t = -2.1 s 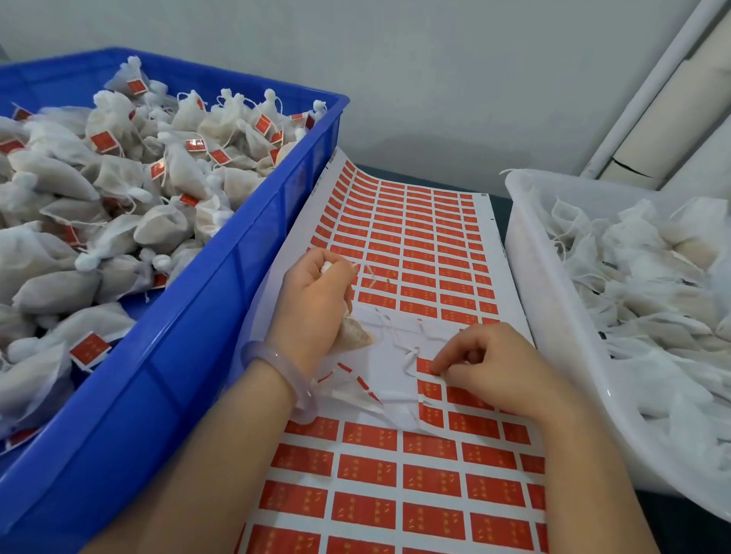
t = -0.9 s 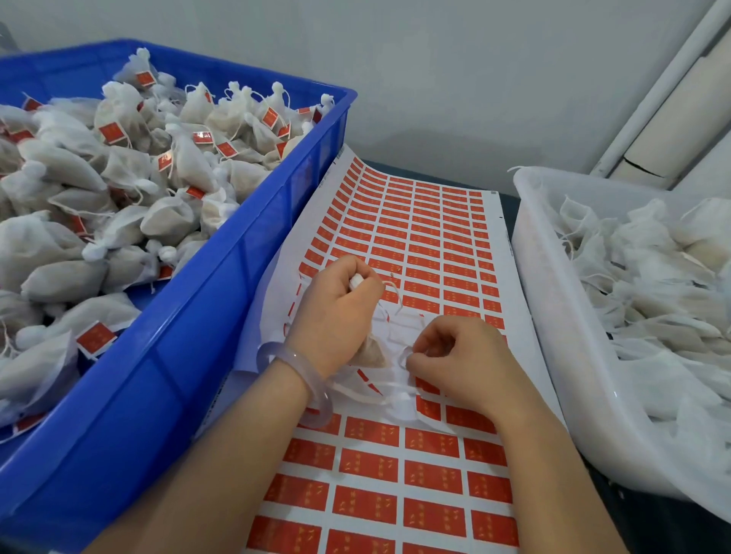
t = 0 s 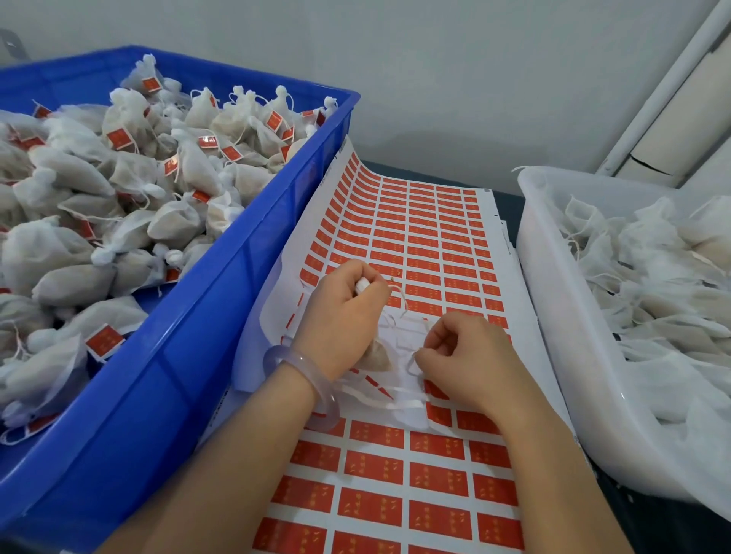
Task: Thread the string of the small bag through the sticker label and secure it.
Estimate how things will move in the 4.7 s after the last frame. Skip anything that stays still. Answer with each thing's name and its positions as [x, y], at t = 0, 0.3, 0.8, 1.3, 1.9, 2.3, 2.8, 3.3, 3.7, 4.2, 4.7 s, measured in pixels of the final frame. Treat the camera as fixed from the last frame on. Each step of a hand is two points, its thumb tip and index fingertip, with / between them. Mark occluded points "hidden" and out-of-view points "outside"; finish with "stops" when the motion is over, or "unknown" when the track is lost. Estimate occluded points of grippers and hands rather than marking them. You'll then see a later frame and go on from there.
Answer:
small white mesh bag with string: [375, 354] [376, 355] [377, 355] [377, 354] [373, 364] [368, 377] [368, 373] [339, 322] [361, 399] stops
left hand: [382, 271]/[391, 280] [381, 269]/[391, 280] [383, 269]/[390, 280] [383, 269]/[390, 280] [381, 275]/[392, 291] [384, 284]/[398, 305] [385, 283]/[401, 304] [360, 256]/[364, 262] [403, 316]/[410, 337] stops
right hand: [413, 348]/[421, 345] [417, 351]/[426, 341] [415, 347]/[424, 338] [413, 357]/[429, 343] [439, 329]/[443, 323] [453, 323]/[438, 326] [429, 350]/[422, 343] [460, 299]/[462, 341] [488, 285]/[474, 340] [506, 278]/[471, 322] [480, 298]/[465, 316]

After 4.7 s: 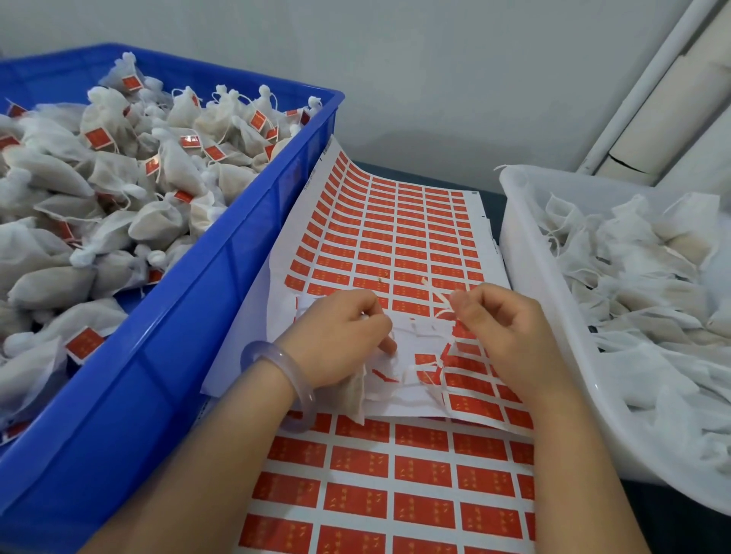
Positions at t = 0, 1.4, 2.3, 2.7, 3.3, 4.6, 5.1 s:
small white mesh bag with string: [347, 395] [471, 319] [461, 320] [455, 313] [462, 311] stops
left hand: [386, 312]/[391, 332] [450, 360]/[431, 318] [448, 390]/[420, 368] [404, 378]/[408, 376] [360, 294]/[367, 272] [374, 265]/[389, 289] [339, 305]/[335, 332]
right hand: [460, 295]/[448, 313] [498, 276]/[479, 292] [469, 280]/[469, 289] [423, 302]/[455, 293] [431, 298]/[457, 291] [444, 289]/[457, 288] [443, 289]/[457, 285]

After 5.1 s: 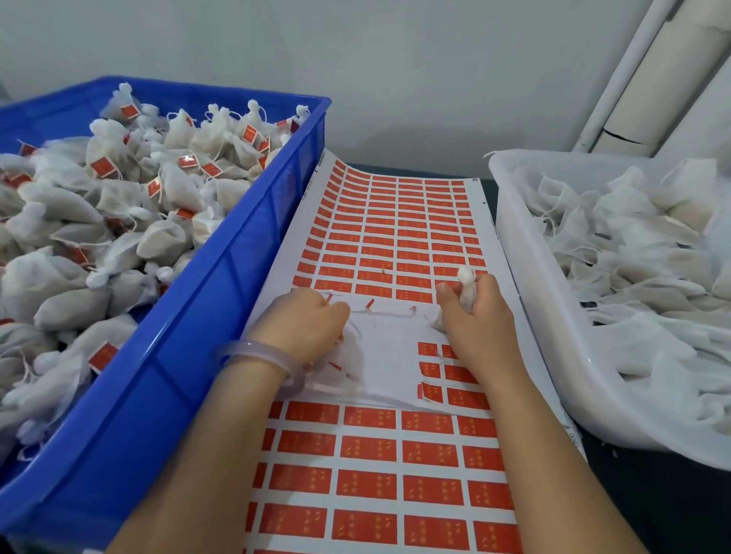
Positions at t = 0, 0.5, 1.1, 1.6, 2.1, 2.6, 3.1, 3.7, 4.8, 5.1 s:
small white mesh bag with string: [463, 296] [441, 311] [412, 322] [388, 331] [386, 321] [370, 326] [385, 352] [428, 320] [454, 350] [441, 358]
left hand: [340, 302]/[338, 329] [349, 297]/[354, 325] [348, 328]/[347, 343] [328, 246]/[341, 246] [319, 260]/[339, 262] [321, 268]/[335, 269] [321, 266]/[335, 264] [438, 284]/[433, 273] [329, 307]/[317, 315] [335, 289]/[332, 278]
right hand: [439, 278]/[454, 273] [401, 286]/[421, 306] [360, 334]/[328, 322] [356, 331]/[342, 317] [349, 312]/[348, 314] [350, 327]/[337, 326] [360, 311]/[360, 300] [443, 237]/[404, 239] [437, 272]/[428, 280] [408, 281]/[403, 272]

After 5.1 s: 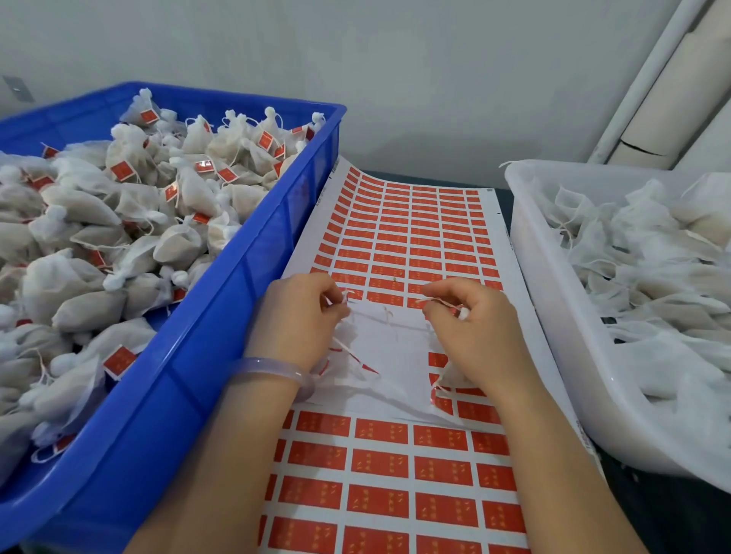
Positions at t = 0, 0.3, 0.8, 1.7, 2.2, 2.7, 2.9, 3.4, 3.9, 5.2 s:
small white mesh bag with string: [455, 372] [453, 374] [453, 374] [451, 376] [451, 375] [451, 376] [450, 378] [450, 378] [451, 374] [410, 354]
left hand: [348, 298]/[345, 287] [338, 305]/[339, 300] [340, 311]/[333, 305] [345, 309]/[347, 295] [352, 309]/[353, 296] [360, 312]/[356, 305] [359, 319]/[361, 308] [351, 316]/[349, 309] [359, 288]/[355, 306] [415, 318]/[433, 311]
right hand: [423, 293]/[418, 283] [424, 292]/[421, 285] [420, 291]/[419, 285] [419, 291]/[417, 286] [419, 292]/[417, 288] [417, 293]/[415, 291] [418, 294]/[416, 291] [418, 292]/[417, 290] [419, 291]/[417, 288] [443, 268]/[448, 252]

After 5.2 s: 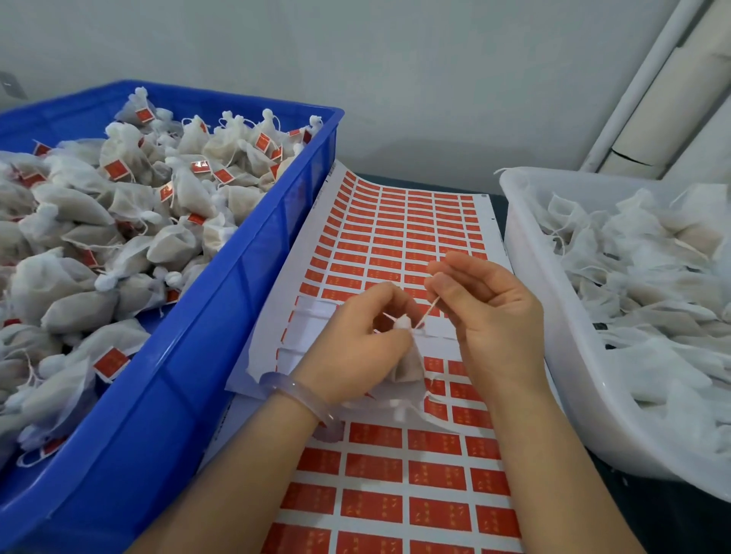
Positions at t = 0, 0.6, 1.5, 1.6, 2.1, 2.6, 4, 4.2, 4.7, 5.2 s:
small white mesh bag with string: [405, 358] [361, 360] [365, 367] [366, 367] [367, 368] [368, 370] [367, 373] [367, 372] [387, 337] [378, 351]
red sticker label: hidden [437, 366] [437, 366] [437, 366] [437, 366] [437, 366] [447, 352] [448, 338] [443, 288] [451, 277]
left hand: [411, 322]/[429, 315] [367, 285]/[375, 296] [378, 293]/[383, 300] [379, 294]/[383, 299] [380, 293]/[384, 300] [380, 295]/[385, 301] [382, 296]/[387, 301] [382, 298]/[387, 303] [398, 278]/[408, 274] [392, 294]/[397, 294]
right hand: [439, 273]/[444, 256] [438, 359]/[413, 367] [433, 354]/[411, 347] [434, 351]/[410, 337] [430, 356]/[417, 347] [428, 357]/[424, 361] [429, 333]/[425, 337] [441, 315]/[433, 323] [446, 277]/[454, 270] [452, 274]/[452, 266]

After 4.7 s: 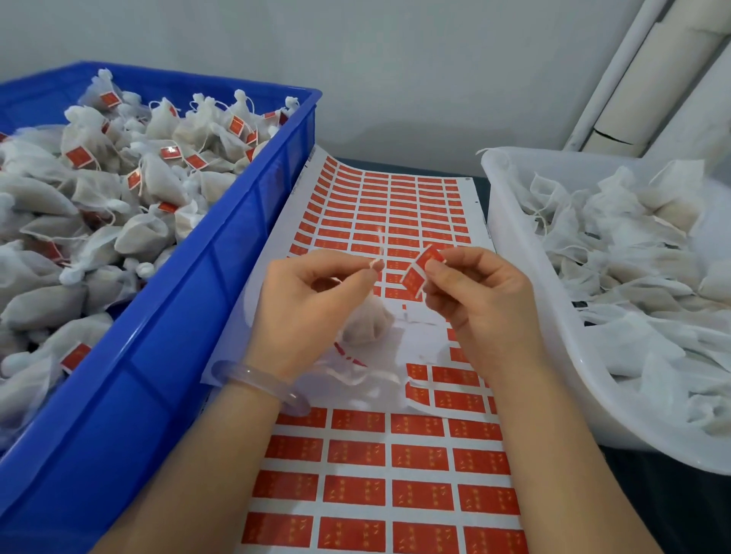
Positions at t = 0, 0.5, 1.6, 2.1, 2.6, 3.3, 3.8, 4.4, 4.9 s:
small white mesh bag with string: [365, 321] [358, 336] [368, 350] [368, 352] [358, 347] stops
red sticker label: [423, 270] [430, 258] [394, 284] [394, 283] [409, 274] [396, 273] [392, 266] stops
left hand: [376, 261]/[384, 255] [371, 278]/[375, 277] [405, 312]/[418, 247] [404, 311]/[418, 247] [396, 272]/[385, 234] [382, 267]/[372, 255] [379, 266]/[382, 242] [375, 262]/[383, 243] [378, 262]/[390, 246]
right hand: [426, 258]/[433, 251] [431, 255]/[430, 247] [391, 277]/[394, 272] [393, 274]/[396, 271] [391, 272]/[405, 255] [395, 264]/[384, 264] [388, 268]/[399, 249] [390, 263]/[396, 260] [393, 261]/[411, 251]

